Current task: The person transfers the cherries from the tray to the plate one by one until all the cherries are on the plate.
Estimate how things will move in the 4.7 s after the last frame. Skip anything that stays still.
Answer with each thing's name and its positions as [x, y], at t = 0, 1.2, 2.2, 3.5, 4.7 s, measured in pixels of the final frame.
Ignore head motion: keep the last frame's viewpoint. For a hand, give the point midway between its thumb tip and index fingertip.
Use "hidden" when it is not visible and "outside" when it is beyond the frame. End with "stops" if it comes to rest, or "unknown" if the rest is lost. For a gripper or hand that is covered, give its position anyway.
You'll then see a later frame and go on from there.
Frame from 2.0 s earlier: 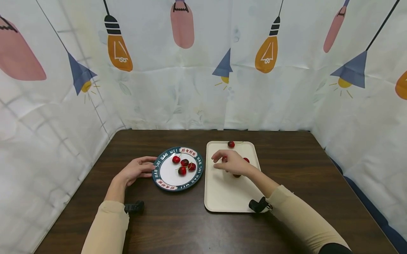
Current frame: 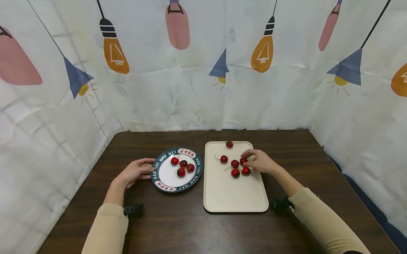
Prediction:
red cherry: [244, 161] [243, 154] [222, 154] [198, 166] [184, 175]
right hand: [237, 162] [236, 156] [215, 155] [189, 168] [200, 164]

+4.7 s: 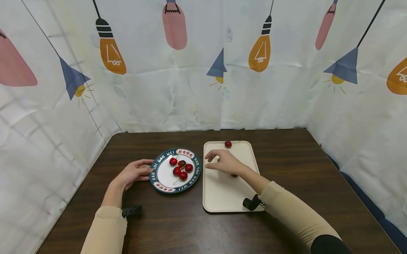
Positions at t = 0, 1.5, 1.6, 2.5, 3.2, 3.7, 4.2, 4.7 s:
red cherry: [245, 171] [245, 171] [245, 171] [244, 171] [242, 166] [234, 162] [224, 161] [213, 161]
right hand: [199, 164] [236, 164] [237, 165] [238, 173] [235, 169] [227, 163] [217, 164] [206, 163]

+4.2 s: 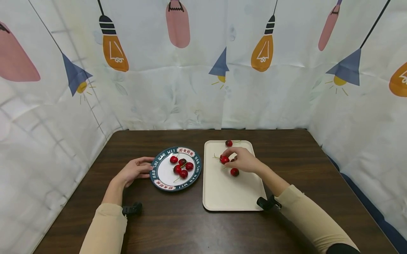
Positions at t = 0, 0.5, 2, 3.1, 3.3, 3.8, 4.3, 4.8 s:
red cherry: [225, 160] [214, 160] [198, 157] [189, 159] stops
right hand: [218, 163] [207, 162] [189, 159] [192, 158] [197, 157] [208, 157] [219, 155] [226, 158]

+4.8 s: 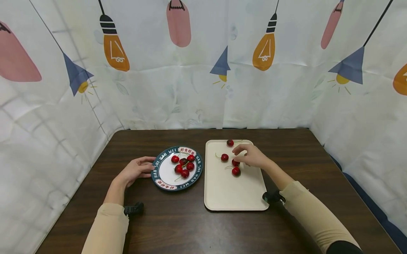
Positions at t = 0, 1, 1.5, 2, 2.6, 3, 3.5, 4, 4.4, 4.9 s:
red cherry: [235, 163] [234, 162] [235, 161] [234, 161] [234, 155] [230, 153] [222, 152] [210, 154] [202, 157] [194, 161]
right hand: [228, 157] [228, 163] [228, 164] [227, 163] [228, 157] [224, 155] [215, 154] [203, 156] [194, 159] [186, 163]

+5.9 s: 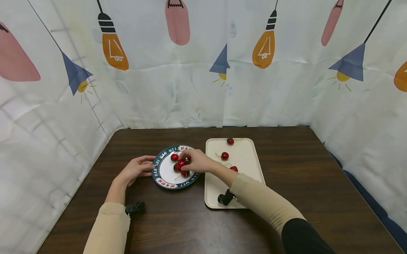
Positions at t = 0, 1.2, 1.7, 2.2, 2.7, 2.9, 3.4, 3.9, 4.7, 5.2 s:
red cherry: [234, 169] [234, 169] [234, 169] [234, 169] [234, 169] [234, 169] [233, 170] [232, 169] [223, 162] [212, 160]
right hand: [173, 166] [193, 155] [207, 154] [218, 156] [224, 165] [225, 168] [226, 172] [226, 172] [217, 166] [204, 163]

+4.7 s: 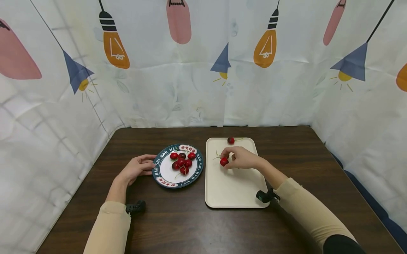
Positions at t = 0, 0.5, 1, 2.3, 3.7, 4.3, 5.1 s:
red cherry: [224, 162] [212, 159] [194, 158] [180, 162] stops
right hand: [217, 165] [205, 162] [187, 161] [171, 165] [191, 156] [207, 152] [220, 153]

